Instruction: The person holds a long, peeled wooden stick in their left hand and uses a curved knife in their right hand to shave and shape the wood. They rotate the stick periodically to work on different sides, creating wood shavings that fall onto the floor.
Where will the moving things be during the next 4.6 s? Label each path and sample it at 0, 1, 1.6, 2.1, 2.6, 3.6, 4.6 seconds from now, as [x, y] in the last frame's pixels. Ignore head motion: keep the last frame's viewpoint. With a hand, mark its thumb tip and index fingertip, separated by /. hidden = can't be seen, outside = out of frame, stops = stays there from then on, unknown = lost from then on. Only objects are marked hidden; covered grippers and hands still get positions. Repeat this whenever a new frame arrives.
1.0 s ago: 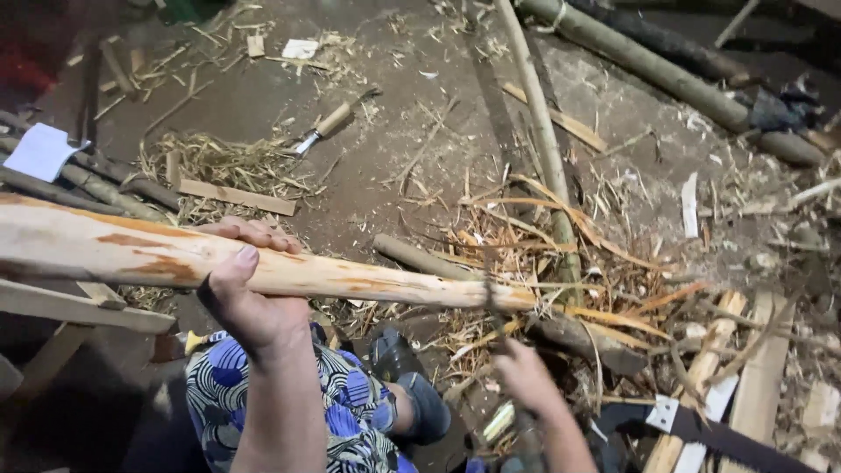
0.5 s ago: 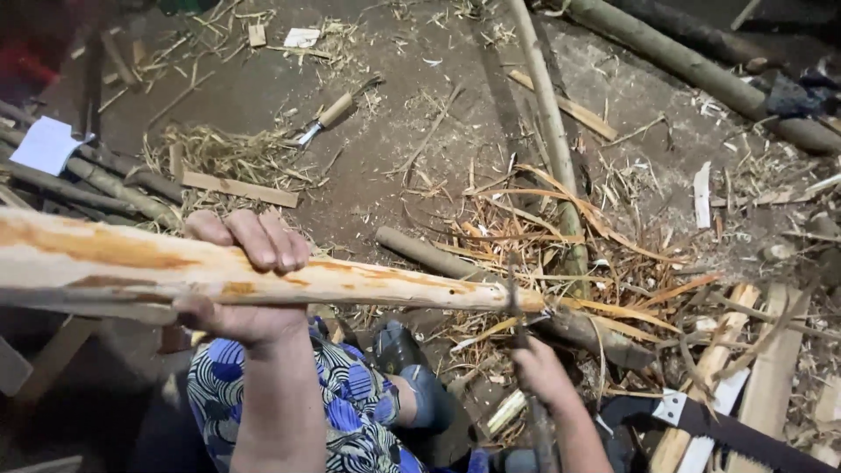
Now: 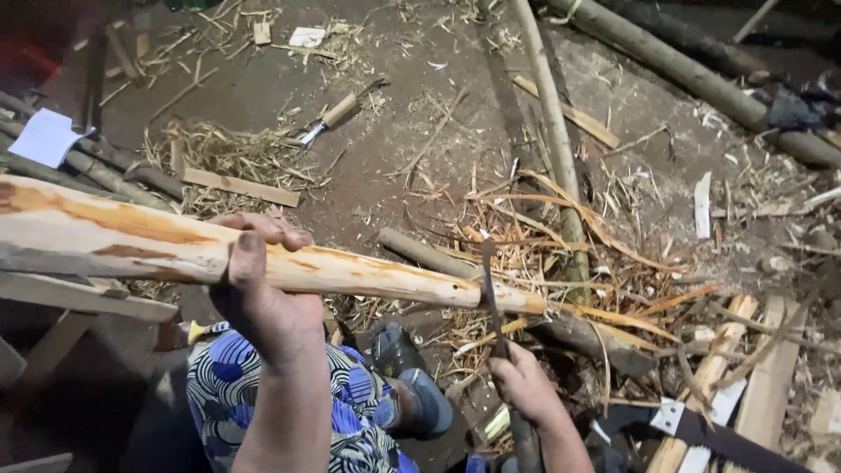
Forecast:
long peeled wooden stick: [263, 264] [272, 264] [294, 247] [299, 245] [293, 246] [236, 298] [245, 314]
curved knife: [497, 326] [517, 322] [526, 331] [490, 319] [524, 323] [475, 325] [466, 342]
left hand: [256, 234]/[243, 227] [257, 235]/[244, 226] [228, 201]/[219, 218] [222, 204]/[202, 208] [219, 200]/[202, 206] [235, 317]/[246, 279] [245, 333]/[253, 293]
right hand: [491, 363]/[491, 368] [512, 361]/[507, 366] [520, 358]/[513, 363] [490, 349]/[491, 355] [513, 350]/[508, 353] [478, 374]/[471, 373] [464, 399]/[470, 405]

